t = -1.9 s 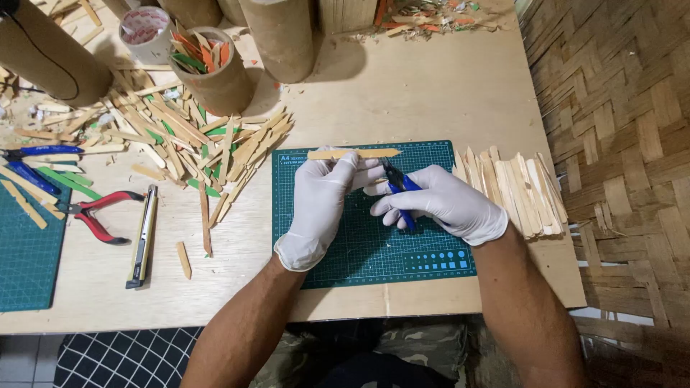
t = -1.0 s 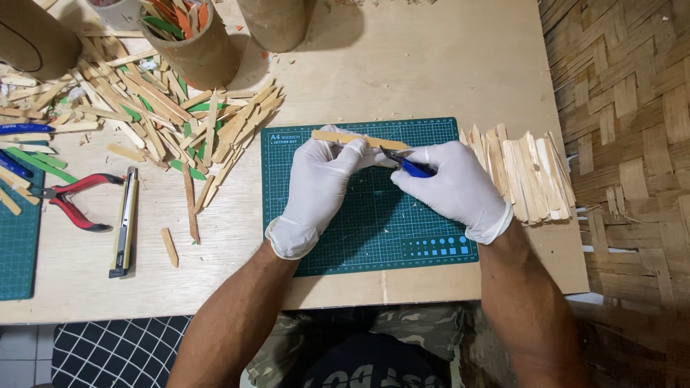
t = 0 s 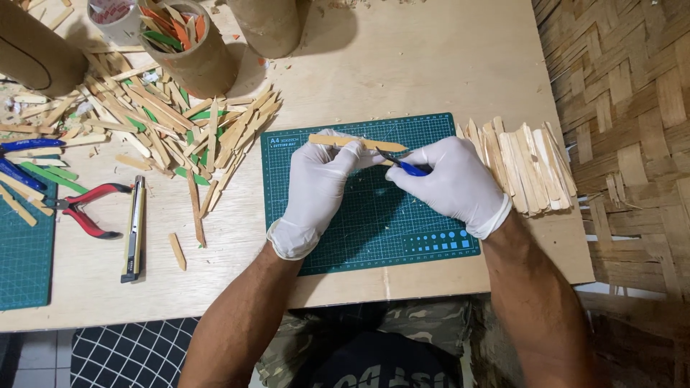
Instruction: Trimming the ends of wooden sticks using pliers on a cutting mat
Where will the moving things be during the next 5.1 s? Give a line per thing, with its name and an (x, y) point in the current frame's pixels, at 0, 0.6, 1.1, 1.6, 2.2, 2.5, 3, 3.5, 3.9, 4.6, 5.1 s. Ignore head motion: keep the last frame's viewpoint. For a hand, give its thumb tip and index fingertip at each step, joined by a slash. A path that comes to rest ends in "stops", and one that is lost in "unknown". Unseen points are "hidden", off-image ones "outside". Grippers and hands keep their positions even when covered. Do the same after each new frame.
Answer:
pointed notched wooden stick: (358, 143) (361, 147) (350, 133) (343, 132) (348, 134) (348, 133) (344, 133) (333, 128) (337, 130) (347, 135) (347, 146)
blue-handled cutting pliers: (408, 167) (410, 168) (395, 160) (379, 164) (378, 164) (377, 163) (373, 164) (366, 159) (369, 161) (416, 133) (413, 138)
left hand: (363, 149)/(367, 148) (369, 151)/(374, 151) (358, 135)/(359, 130) (350, 135)/(349, 128) (352, 138)/(351, 133) (352, 136)/(351, 135) (347, 136)/(346, 140) (339, 131)/(338, 133) (346, 132)/(346, 132) (352, 139)/(353, 129) (376, 151)/(371, 134)
right hand: (395, 174)/(393, 169) (393, 179)/(399, 179) (375, 172)/(374, 168) (356, 163)/(362, 181) (361, 163)/(359, 176) (360, 155)/(359, 173) (359, 156)/(368, 184) (343, 161)/(349, 179) (345, 168)/(348, 179) (385, 133)/(387, 129) (382, 137)/(382, 132)

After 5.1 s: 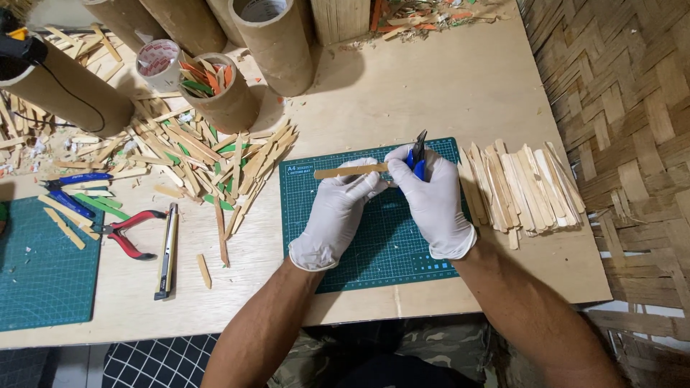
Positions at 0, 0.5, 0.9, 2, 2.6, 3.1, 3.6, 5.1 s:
pointed notched wooden stick: (357, 170) (351, 166) (351, 150) (378, 154) (340, 147) (341, 144) (364, 154) (365, 157)
blue-handled cutting pliers: (417, 162) (409, 178) (407, 168) (433, 158) (420, 165) (391, 189) (401, 182) (397, 181)
left hand: (383, 174)/(378, 159) (373, 177)/(366, 172) (384, 171)/(380, 162) (380, 165)/(377, 156) (335, 147)/(334, 153) (333, 144)/(337, 145) (355, 154)/(357, 152) (359, 160)/(357, 156)
right hand: (388, 161)/(389, 157) (383, 171)/(382, 171) (380, 170)/(376, 167) (408, 148)/(409, 144) (409, 165)/(385, 154) (376, 201)/(368, 195) (388, 188)/(384, 186) (386, 187)/(383, 183)

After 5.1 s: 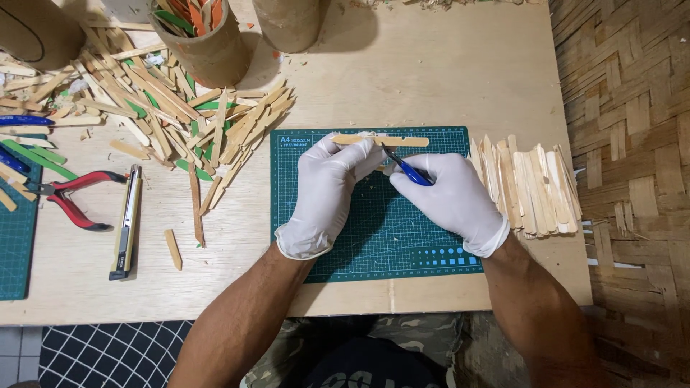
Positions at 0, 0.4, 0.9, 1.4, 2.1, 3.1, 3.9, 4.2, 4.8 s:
pointed notched wooden stick: (381, 140) (383, 143) (384, 146) (385, 143) (392, 145) (405, 143) (367, 130) (389, 119) (393, 124)
blue-handled cutting pliers: (410, 170) (411, 172) (415, 176) (417, 175) (454, 141) (472, 136) (409, 165) (411, 165) (406, 172)
left hand: (375, 143)/(371, 138) (379, 146)/(373, 140) (382, 150)/(377, 142) (383, 146)/(380, 140) (387, 150)/(385, 144) (397, 159)/(391, 137) (375, 144)/(376, 144) (368, 140)/(373, 136) (379, 147)/(386, 137)
right hand: (397, 176)/(392, 171) (398, 174)/(394, 183) (397, 179)/(403, 199) (397, 179)/(408, 197) (422, 139)/(426, 131) (439, 131)/(443, 122) (387, 169)/(388, 178) (395, 167)/(391, 164) (389, 175)/(382, 164)

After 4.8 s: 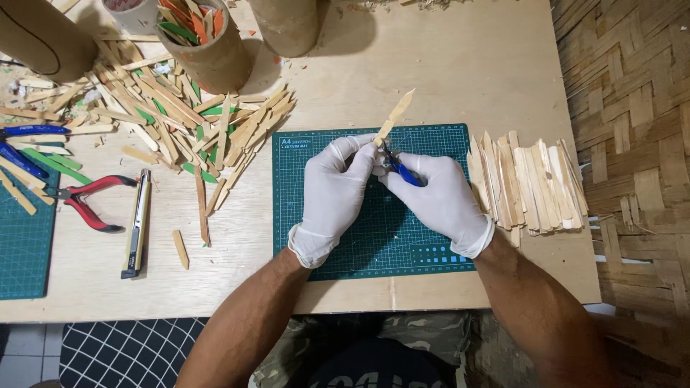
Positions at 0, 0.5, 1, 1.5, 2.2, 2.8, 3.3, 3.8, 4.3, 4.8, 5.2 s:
pointed notched wooden stick: (389, 123) (391, 126) (391, 126) (389, 126) (378, 113) (423, 143) (415, 144) (397, 137) (371, 102) (364, 98) (368, 106)
blue-handled cutting pliers: (404, 170) (404, 171) (405, 172) (404, 171) (412, 163) (469, 130) (466, 136) (469, 138) (467, 136) (437, 144) (402, 173)
left hand: (376, 146)/(382, 136) (372, 146)/(379, 139) (375, 150)/(382, 144) (378, 153)/(381, 144) (368, 138)/(367, 124) (390, 160)/(400, 142) (397, 163)/(396, 138) (385, 154)/(360, 102) (337, 111)/(332, 101) (332, 115)/(327, 102) (340, 116)/(335, 106)
right hand: (386, 173)/(380, 163) (386, 169)/(381, 164) (387, 169)/(384, 169) (392, 169)/(391, 183) (391, 163)/(391, 175) (432, 127)/(434, 129) (429, 129)/(433, 130) (438, 126)/(439, 124) (472, 112)/(444, 104) (421, 158)/(410, 119) (445, 145)/(447, 107)

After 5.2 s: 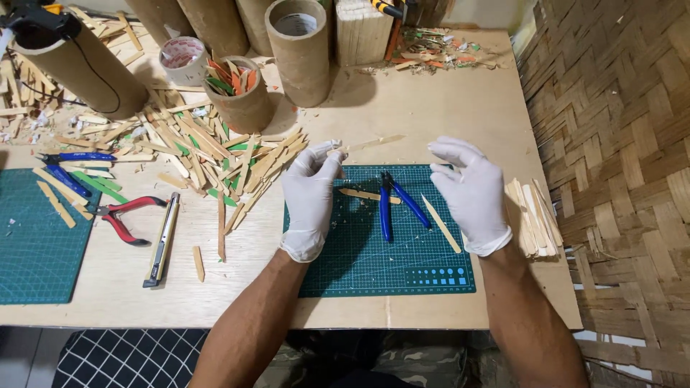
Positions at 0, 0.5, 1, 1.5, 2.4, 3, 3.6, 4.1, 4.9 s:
pointed notched wooden stick: (368, 144) (376, 149) (364, 142) (374, 146) (418, 151) (443, 130) (432, 143) (412, 159) (364, 138)
blue-handled cutting pliers: (395, 202) (395, 202) (392, 197) (407, 189) (483, 144) (507, 138) (483, 140) (474, 150) (430, 167)
notched wooden stick: (370, 195) (370, 195) (370, 195) (370, 195) (370, 195) (342, 173) hidden hidden hidden
left hand: (344, 152)/(340, 144) (349, 154)/(348, 146) (338, 149)/(337, 139) (351, 159)/(348, 153) (364, 190)/(364, 176) (312, 173)/(314, 178) (276, 125)/(277, 122) (397, 167)/(395, 156) (353, 139)/(359, 144)
right hand: (432, 179)/(432, 147) (425, 170)/(430, 152) (372, 234)/(408, 188) (408, 211)/(408, 201) (453, 144)/(456, 146) (481, 132)/(483, 136) (455, 141)/(458, 141) (442, 154)/(443, 154) (415, 167)/(402, 175)

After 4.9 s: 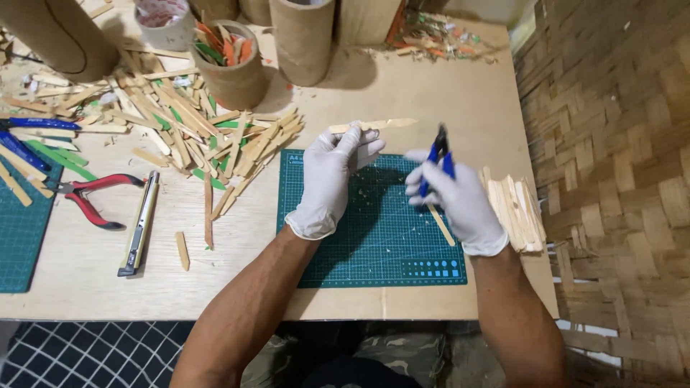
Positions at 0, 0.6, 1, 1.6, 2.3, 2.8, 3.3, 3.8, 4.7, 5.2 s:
pointed notched wooden stick: (373, 125) (380, 131) (380, 129) (365, 123) (372, 129) (381, 139) (382, 139) (381, 139) (392, 144) (398, 154)
blue-handled cutting pliers: (438, 160) (407, 175) (411, 183) (418, 178) (428, 175) (466, 153) (474, 157) (462, 161) (490, 153) (469, 150)
left hand: (362, 126)/(367, 131) (366, 130)/(369, 136) (365, 130)/(371, 136) (356, 124)/(361, 127) (364, 129)/(366, 131) (376, 137)/(378, 138) (377, 139)/(379, 141) (376, 139)/(378, 137) (384, 145)/(385, 141) (388, 152)/(389, 154)
right hand: (424, 159)/(407, 166) (386, 180)/(385, 201) (396, 188)/(390, 187) (412, 170)/(390, 149) (410, 172)/(395, 182) (432, 159)/(439, 148) (440, 155)/(458, 147) (420, 177)/(447, 159) (445, 161)/(472, 147) (435, 150)/(440, 144)

